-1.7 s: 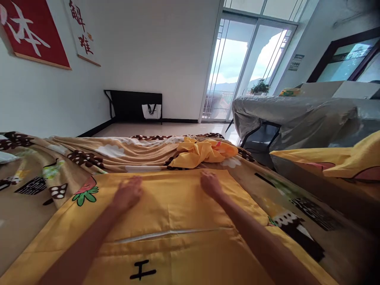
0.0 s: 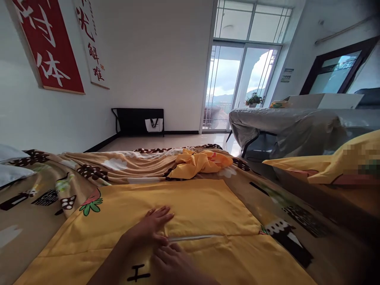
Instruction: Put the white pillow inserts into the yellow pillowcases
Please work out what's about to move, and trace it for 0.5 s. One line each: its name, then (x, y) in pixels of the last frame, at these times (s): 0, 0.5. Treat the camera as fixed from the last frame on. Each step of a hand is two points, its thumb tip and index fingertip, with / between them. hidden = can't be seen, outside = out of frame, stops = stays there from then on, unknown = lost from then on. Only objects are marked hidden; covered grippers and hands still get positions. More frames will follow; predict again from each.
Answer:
left hand: (168, 244)/(173, 215) (165, 225)/(167, 209)
right hand: (151, 283)/(154, 264) (158, 278)/(158, 274)

